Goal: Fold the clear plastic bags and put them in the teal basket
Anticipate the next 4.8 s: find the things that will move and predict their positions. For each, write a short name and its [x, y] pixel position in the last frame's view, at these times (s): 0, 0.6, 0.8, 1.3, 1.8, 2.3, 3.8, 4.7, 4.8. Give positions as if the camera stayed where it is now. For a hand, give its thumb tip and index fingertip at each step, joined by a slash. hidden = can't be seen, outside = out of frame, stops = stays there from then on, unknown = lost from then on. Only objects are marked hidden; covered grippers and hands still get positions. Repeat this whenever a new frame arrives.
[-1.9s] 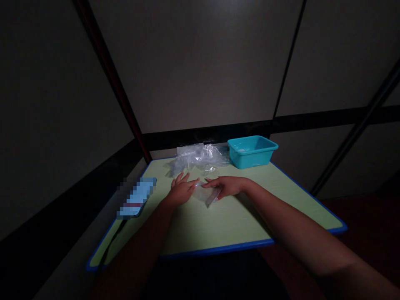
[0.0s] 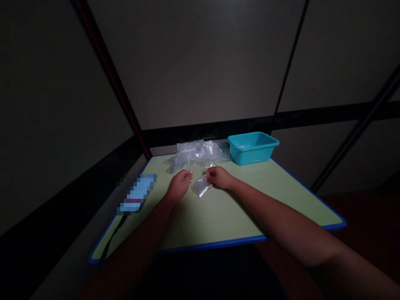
left hand: [193, 172]/[192, 177] [193, 177]/[194, 177] [195, 180]/[195, 177] [202, 187]/[201, 183] [199, 185]/[204, 180] [202, 188]/[201, 184] [194, 182]/[195, 179] [199, 185]/[198, 188] [199, 187]/[198, 189]
right hand: [207, 179]/[208, 180] [205, 176]/[205, 179] [205, 178]/[203, 176] [204, 178]/[199, 172] [205, 177]/[200, 173] [209, 179]/[203, 174] [200, 203]/[196, 179] [202, 209]/[195, 179] [202, 209]/[195, 178]

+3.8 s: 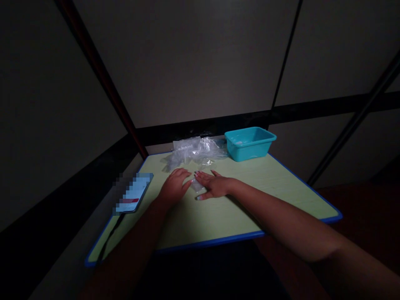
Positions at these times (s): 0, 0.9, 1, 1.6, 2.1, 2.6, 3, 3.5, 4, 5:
left hand: [191, 180]/[192, 177] [196, 183]/[195, 186] [196, 184]/[195, 187] [199, 191]/[194, 188] [196, 185]/[196, 184] [198, 189]/[196, 184] [199, 188]/[196, 184] [187, 171]/[186, 167] [198, 189]/[193, 182] [193, 189]/[191, 181]

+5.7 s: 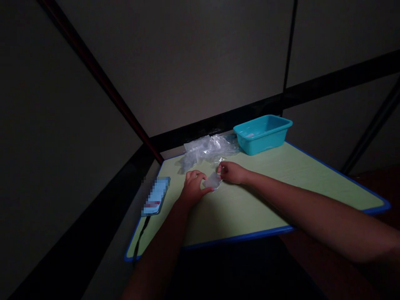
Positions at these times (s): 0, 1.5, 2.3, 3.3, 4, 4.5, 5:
small clear plastic bag: [212, 181] [200, 177] [216, 182] [253, 161] [269, 157] [297, 137] [274, 151]
teal plastic basket: [262, 134] [262, 134] [262, 134] [262, 134] [263, 130] [239, 178] [229, 184]
left hand: [213, 189]/[207, 180] [197, 171]/[203, 168] [215, 189]/[218, 188] [227, 150]/[225, 154] [242, 136]/[241, 139] [205, 182]/[204, 186] [188, 186]/[181, 185]
right hand: [220, 178]/[219, 174] [210, 192]/[198, 177] [212, 167]/[218, 172] [250, 149]/[254, 154] [274, 138]/[276, 148] [313, 115]/[305, 128] [279, 133]/[281, 145]

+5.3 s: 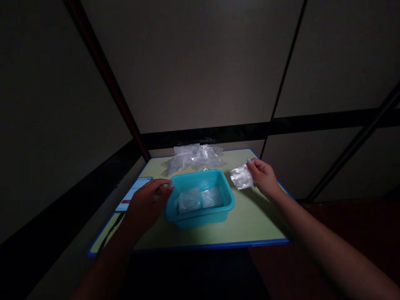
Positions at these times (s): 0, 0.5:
small clear plastic bag: [241, 177] [209, 176]
left hand: [172, 186]/[172, 184] [208, 174]/[205, 178]
right hand: [246, 160]/[248, 170] [212, 159]/[216, 169]

